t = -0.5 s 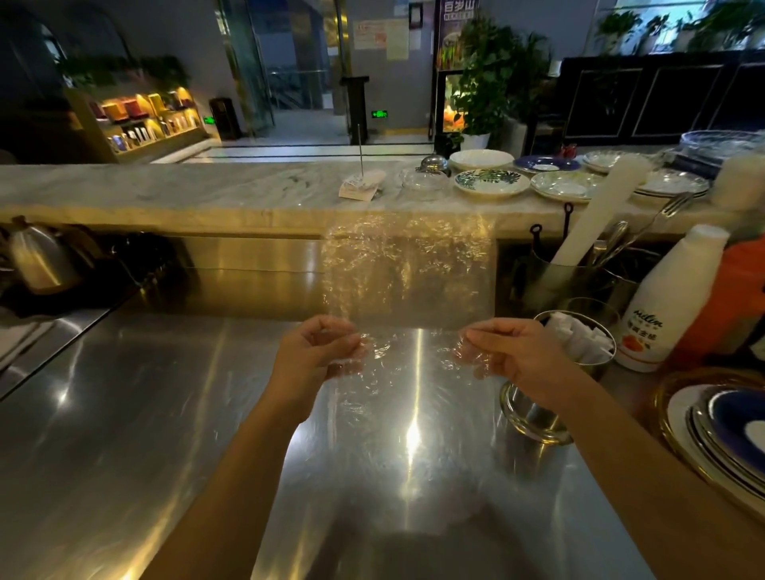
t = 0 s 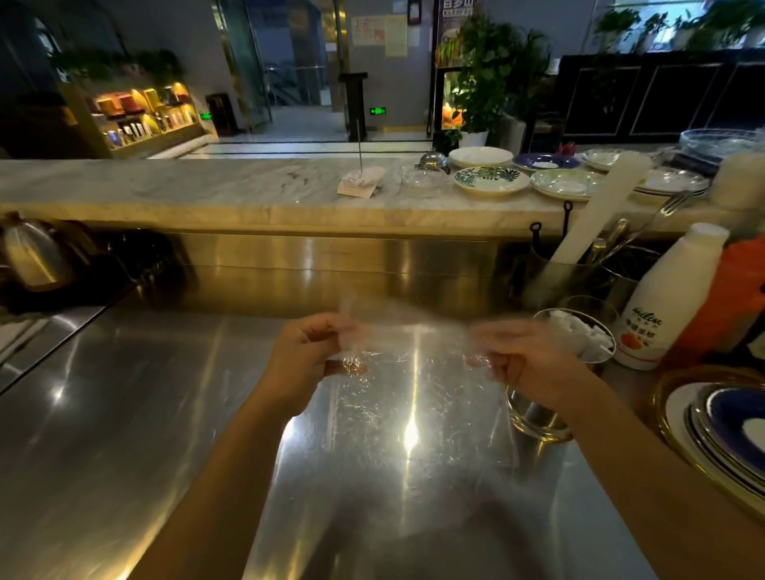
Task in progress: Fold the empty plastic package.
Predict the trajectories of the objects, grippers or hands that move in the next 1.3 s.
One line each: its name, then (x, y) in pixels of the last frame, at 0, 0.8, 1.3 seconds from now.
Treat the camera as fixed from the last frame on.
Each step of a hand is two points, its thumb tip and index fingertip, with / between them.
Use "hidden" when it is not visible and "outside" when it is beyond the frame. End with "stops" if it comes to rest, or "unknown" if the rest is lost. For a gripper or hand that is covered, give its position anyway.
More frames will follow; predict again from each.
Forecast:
clear plastic package: (418, 389) (420, 435) (411, 378)
left hand: (348, 340)/(362, 335) (428, 424)/(442, 370) (397, 365)/(389, 349)
right hand: (482, 345)/(472, 338) (466, 364)/(455, 387) (458, 361)/(444, 347)

